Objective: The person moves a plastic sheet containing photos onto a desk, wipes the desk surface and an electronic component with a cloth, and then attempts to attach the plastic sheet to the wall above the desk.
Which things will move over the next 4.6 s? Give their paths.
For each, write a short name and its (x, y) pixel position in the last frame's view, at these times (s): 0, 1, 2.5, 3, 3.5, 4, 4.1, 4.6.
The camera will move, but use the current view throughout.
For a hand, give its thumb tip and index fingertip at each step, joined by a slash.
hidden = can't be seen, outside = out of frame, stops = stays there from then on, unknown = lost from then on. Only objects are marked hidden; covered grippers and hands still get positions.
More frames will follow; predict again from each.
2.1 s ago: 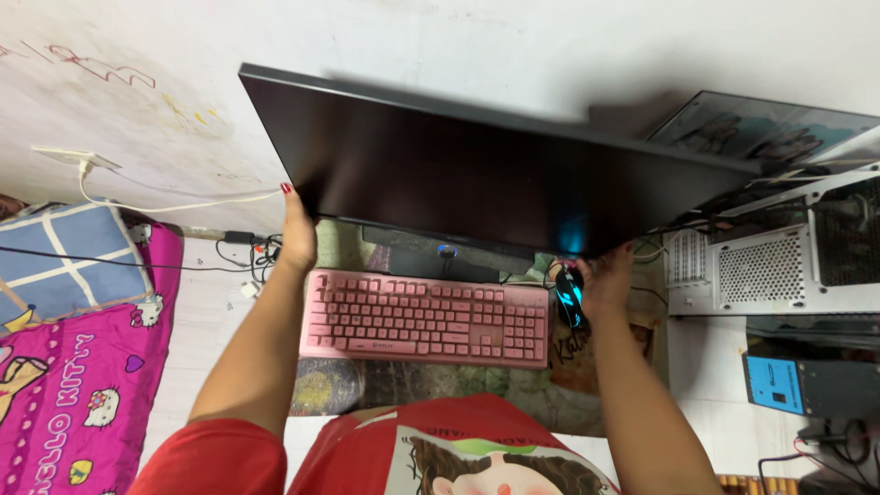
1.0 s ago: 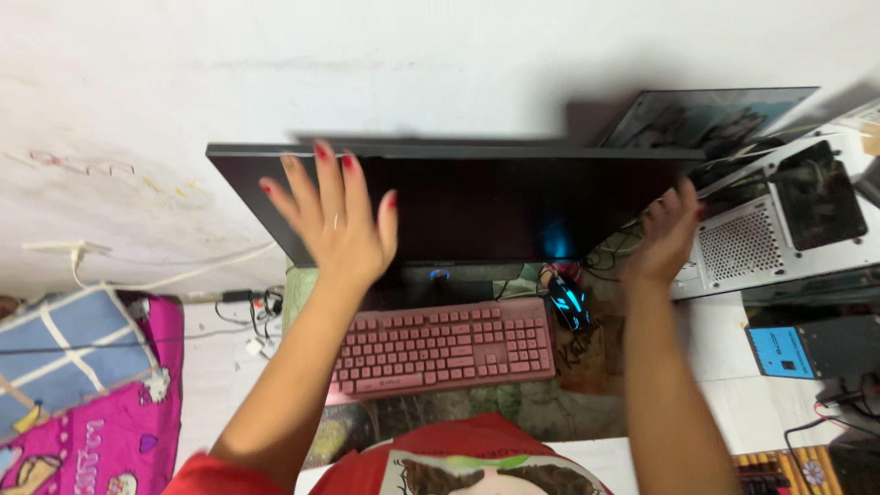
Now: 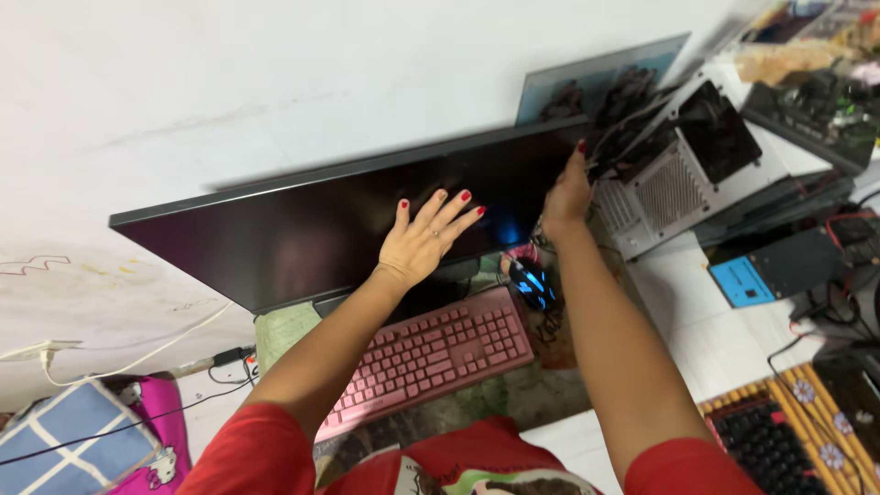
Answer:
clear plastic sheet with photos: (594, 104) (594, 104) (594, 104) (577, 89) (551, 127) (528, 104) (517, 101) (491, 99)
left hand: (455, 234)/(480, 208) (448, 187)/(419, 130) (487, 93)/(487, 51) (529, 114)/(541, 85) (466, 170)/(500, 134) (491, 137)/(487, 110) (489, 130)/(478, 110) (462, 107)/(470, 96)
right hand: (582, 151)/(571, 182) (479, 209)/(558, 179) (663, 71)/(671, 60) (599, 88)/(603, 64) (585, 114)/(592, 107) (564, 98)/(563, 73) (556, 92)/(549, 68) (511, 94)/(504, 77)

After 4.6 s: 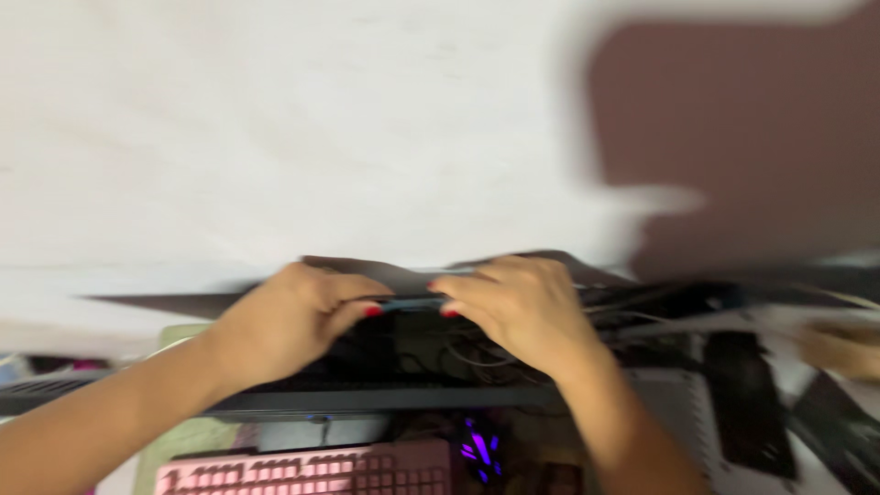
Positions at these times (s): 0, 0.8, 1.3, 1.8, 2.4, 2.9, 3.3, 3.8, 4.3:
clear plastic sheet with photos: (419, 302) (477, 310) (432, 325) (464, 330) (517, 317) (524, 321) (526, 323) (480, 329) (462, 324)
left hand: (375, 308)/(395, 291) (361, 276)/(369, 264) (293, 222)/(302, 205) (357, 245)/(366, 229) (418, 277)/(425, 273) (440, 277)/(447, 278) (452, 274)/(461, 267) (394, 248)/(416, 246) (370, 271)/(377, 267)
right hand: (445, 304)/(442, 280) (622, 279)/(624, 263) (695, 291)/(700, 265) (783, 277)/(824, 262) (660, 284)/(658, 287) (654, 287)/(651, 288) (578, 301)/(563, 286) (549, 278)/(535, 264) (507, 299)/(496, 288)

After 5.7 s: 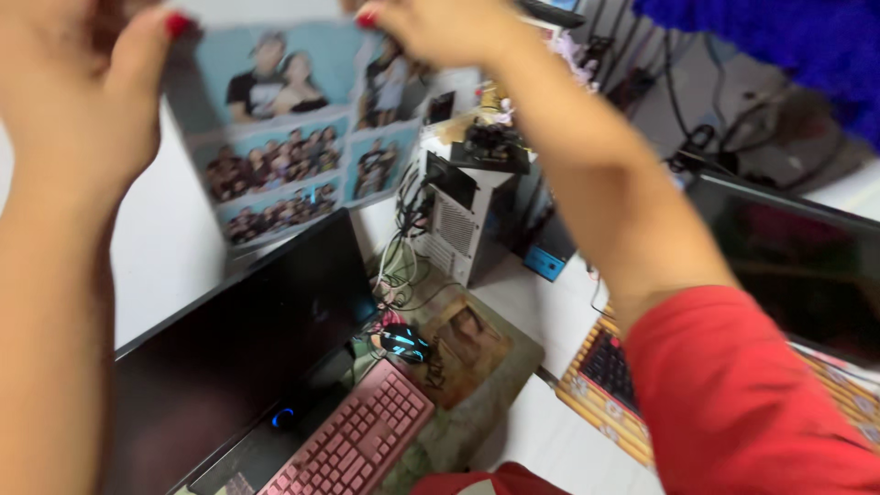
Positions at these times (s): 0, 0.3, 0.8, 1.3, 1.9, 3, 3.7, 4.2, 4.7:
clear plastic sheet with photos: (309, 131) (408, 122) (597, 203) (641, 280) (677, 319) outside outside outside outside
left hand: (150, 48)/(158, 33) (277, 15)/(263, 25) (566, 152)/(574, 138) (617, 207)/(625, 203) (696, 253)/(706, 251) outside outside outside outside
right hand: (374, 11)/(373, 17) (544, 36)/(539, 45) (651, 142)/(647, 128) (712, 237)/(710, 219) (769, 349)/(778, 326) outside outside outside outside

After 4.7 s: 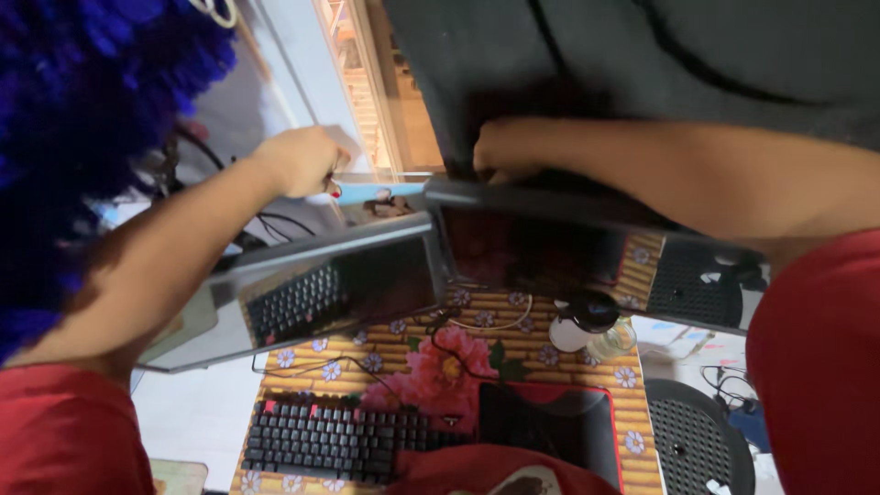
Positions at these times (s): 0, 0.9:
clear plastic sheet with photos: (399, 199) (419, 231)
left hand: (331, 192)/(329, 176) (350, 219)/(363, 219)
right hand: (494, 189)/(490, 178) (507, 239)/(501, 237)

